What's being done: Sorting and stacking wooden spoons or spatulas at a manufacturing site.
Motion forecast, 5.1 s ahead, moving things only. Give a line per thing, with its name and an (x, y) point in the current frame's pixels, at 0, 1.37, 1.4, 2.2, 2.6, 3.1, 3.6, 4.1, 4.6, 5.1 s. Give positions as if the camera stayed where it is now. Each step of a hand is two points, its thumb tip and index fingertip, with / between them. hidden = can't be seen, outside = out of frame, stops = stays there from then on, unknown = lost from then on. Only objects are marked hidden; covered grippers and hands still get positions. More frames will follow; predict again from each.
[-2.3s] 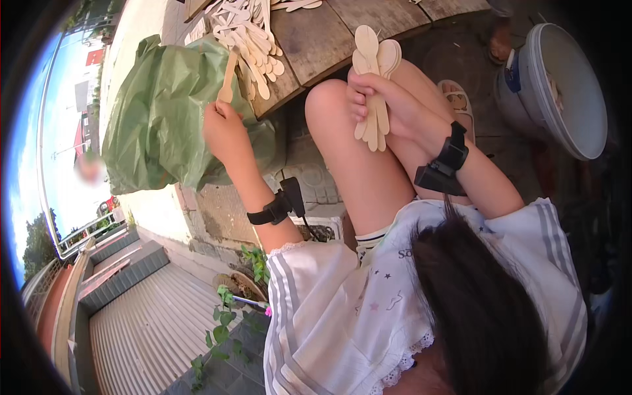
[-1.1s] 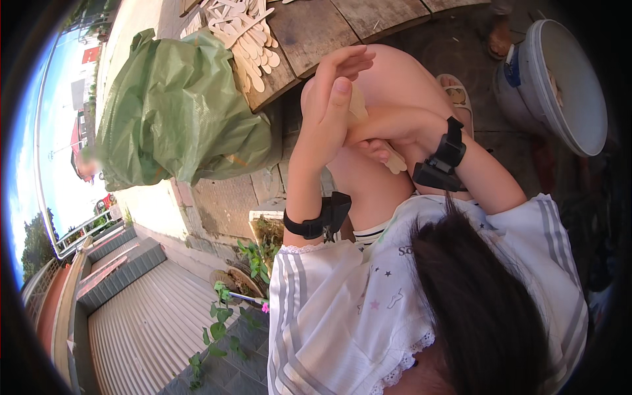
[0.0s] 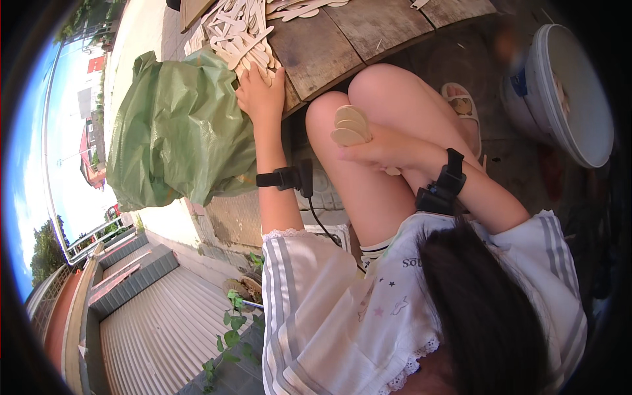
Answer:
bundle of wooden spoons: (357, 133) (384, 96) (384, 97) (387, 101) (392, 97) (379, 107) (371, 111) (391, 112) (385, 108) (387, 105)
pair of wooden spoons: hidden (337, 102) (339, 102) (358, 115) (373, 113) (355, 109) (359, 105) (384, 98) (375, 95) hidden
wooden spoon: hidden hidden hidden hidden hidden hidden hidden hidden (267, 76) (367, 80)
left hand: (279, 71)/(251, 67) (279, 137)/(281, 150) (289, 139)/(291, 151) (339, 152)/(343, 161) (373, 165)/(372, 161) (362, 156)/(360, 159) (367, 157)/(361, 159) (266, 87)/(256, 71) (260, 59)/(257, 52) (369, 121)/(387, 111)
right hand: (339, 156)/(350, 150) (356, 98)/(342, 97) (359, 96)/(342, 94) (381, 76)/(338, 90) (383, 74)/(346, 88) (366, 83)/(345, 101) (343, 113)/(348, 122) (369, 83)/(395, 104) (360, 87)/(384, 105) (370, 66)/(358, 87)

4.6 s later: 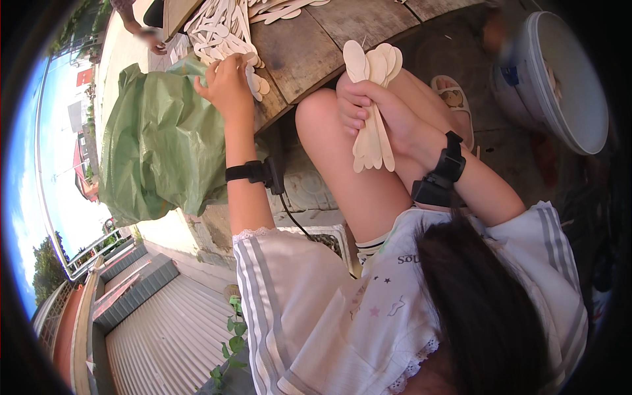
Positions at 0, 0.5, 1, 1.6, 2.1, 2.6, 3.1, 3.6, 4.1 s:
bundle of wooden spoons: (373, 107) (375, 104) (364, 104) (368, 101) (362, 112) (359, 115) (358, 118) (351, 140) (358, 122)
wooden spoon: (252, 81) (353, 80) hidden hidden hidden hidden hidden hidden hidden
wooden spoon: hidden hidden hidden (213, 61) (320, 127) (325, 120) (308, 164) (318, 137) hidden
left hand: (244, 64)/(240, 57) (357, 121)/(375, 111) (249, 65)/(236, 65) (220, 82)/(218, 88) (277, 164)/(274, 171) (346, 157)/(366, 147) (285, 192)/(293, 191) (287, 135)/(285, 133) (262, 83)/(249, 72)
right hand: (346, 87)/(372, 104) (355, 65)/(344, 87) (340, 81)/(354, 100) (345, 79)/(358, 98) (336, 94)/(322, 107) (332, 120)/(313, 129) (337, 98)/(336, 116) (331, 161)/(334, 168) (331, 122)/(337, 131)

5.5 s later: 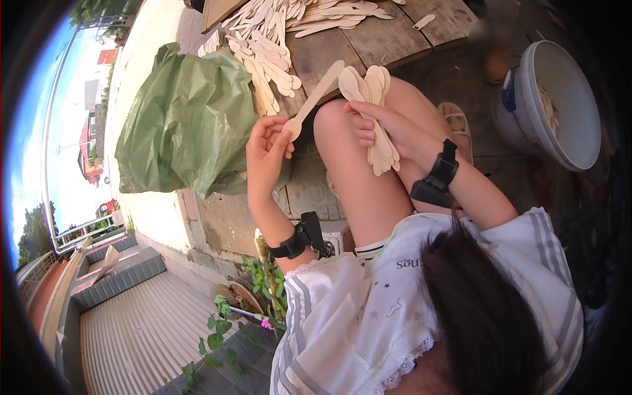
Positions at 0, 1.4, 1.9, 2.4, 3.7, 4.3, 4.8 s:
bundle of wooden spoons: (373, 118) (368, 130) (365, 129) (377, 111) (377, 112) (356, 136) (363, 133)
wooden spoon: (312, 101) (358, 128) hidden hidden hidden hidden hidden
few wooden spoons: hidden hidden (260, 81) (324, 126) (328, 165) (346, 174) (339, 171)
left hand: (280, 128)/(277, 120) (291, 88)/(280, 86) (257, 102)/(252, 100) (307, 162)/(302, 156) (314, 194)/(304, 172) (319, 171)/(315, 157) (320, 160)/(309, 136)
right hand: (352, 104)/(347, 115) (345, 129)/(355, 135) (345, 125)/(357, 133) (360, 101)/(340, 103) (363, 96)/(351, 106) (346, 164)/(331, 145) (348, 155)/(339, 146)

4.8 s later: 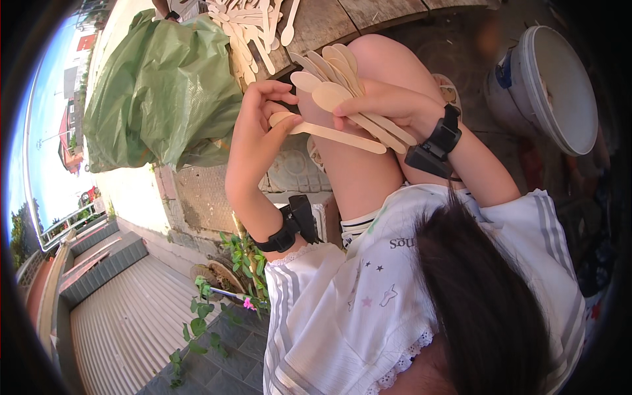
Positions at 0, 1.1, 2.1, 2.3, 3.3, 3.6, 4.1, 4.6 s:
bundle of wooden spoons: (354, 91) (364, 79) (485, 194) (422, 262) outside outside outside outside
few wooden spoons: (326, 132) (368, 100) hidden hidden hidden hidden hidden hidden
left hand: (304, 120)/(292, 92) (342, 74)/(324, 70) (398, 100)/(456, 81) (411, 119)/(485, 147) (316, 14)/(303, 14) (343, 6)/(325, 4) (295, 47)/(281, 45) (281, 45)/(274, 39)
right hand: (336, 114)/(326, 106) (347, 91)/(343, 84) (440, 141)/(439, 142) (412, 221)/(415, 222) outside outside outside outside

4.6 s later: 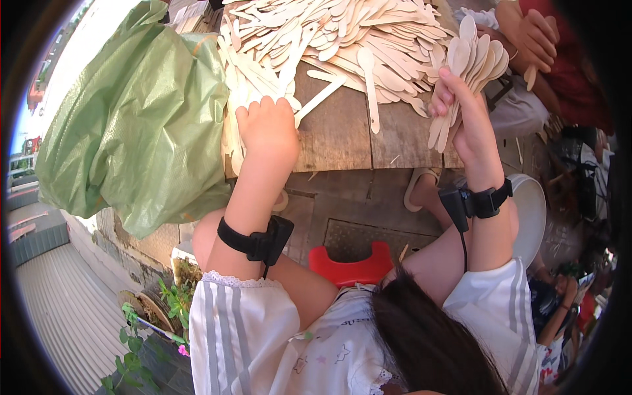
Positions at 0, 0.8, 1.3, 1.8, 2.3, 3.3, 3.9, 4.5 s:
bundle of wooden spoons: (462, 81) (467, 82) (397, 113) (470, 107) (495, 108) (445, 118) (468, 122) (487, 108)
wooden spoon: (318, 100) (331, 117) (366, 117) (469, 128) (476, 124) hidden hidden hidden
wooden spoon with a knot on its handle: (370, 89) (370, 89) (370, 89) (370, 89) (415, 84) (439, 117) (467, 119) (475, 109)
left hand: (284, 130)/(280, 120) (282, 133)/(283, 118) (366, 120)/(366, 114) (389, 103)/(359, 110) (406, 106)/(386, 108) (387, 82)/(403, 96) (360, 92)/(369, 75) (376, 100)/(370, 96)
right hand: (445, 72)/(438, 74) (450, 75)/(445, 78) (373, 129)/(375, 124) (458, 91)/(459, 103) (475, 86)/(468, 86) (426, 100)/(424, 101) (461, 101)/(461, 96) (476, 88)/(473, 80)

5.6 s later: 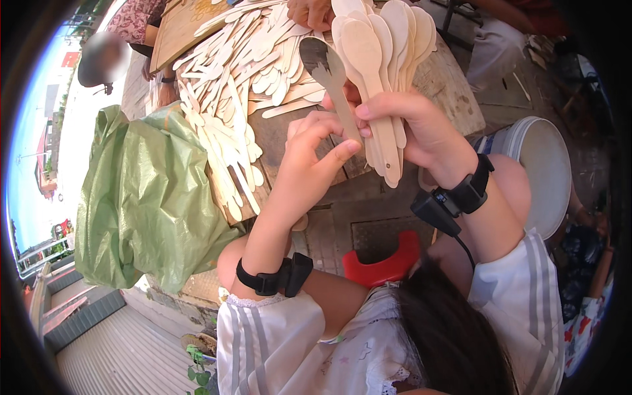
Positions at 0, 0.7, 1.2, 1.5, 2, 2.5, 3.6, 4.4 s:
bundle of wooden spoons: (383, 84) (398, 84) (389, 81) (393, 84) (409, 86) (401, 75) (425, 81) (340, 133)
wooden spoon with a knot on its handle: (375, 99) (387, 91) (382, 90) (389, 91) (409, 93) hidden hidden hidden
dark-stained wooden spoon: (334, 89) (329, 79) (351, 80) (356, 80) (370, 77) hidden hidden hidden
wooden spoon: (291, 107) (291, 107) (291, 107) (301, 103) (321, 95) (351, 85) (414, 75) hidden
wooden spoon: hidden hidden hidden hidden hidden hidden (315, 85) (316, 146)
left hand: (354, 148)/(348, 133) (326, 125)/(340, 144) (352, 116)/(368, 103) (308, 114)/(305, 79) (309, 113)/(303, 106) (352, 127)/(352, 127) (308, 90)/(308, 85) (268, 104)/(273, 102)
right hand: (364, 108)/(325, 82) (373, 89)/(339, 55) (364, 86)/(335, 67) (372, 93)/(335, 75) (392, 104)/(345, 77) (368, 68)/(347, 47) (404, 46)/(391, 38) (317, 165)/(297, 141)

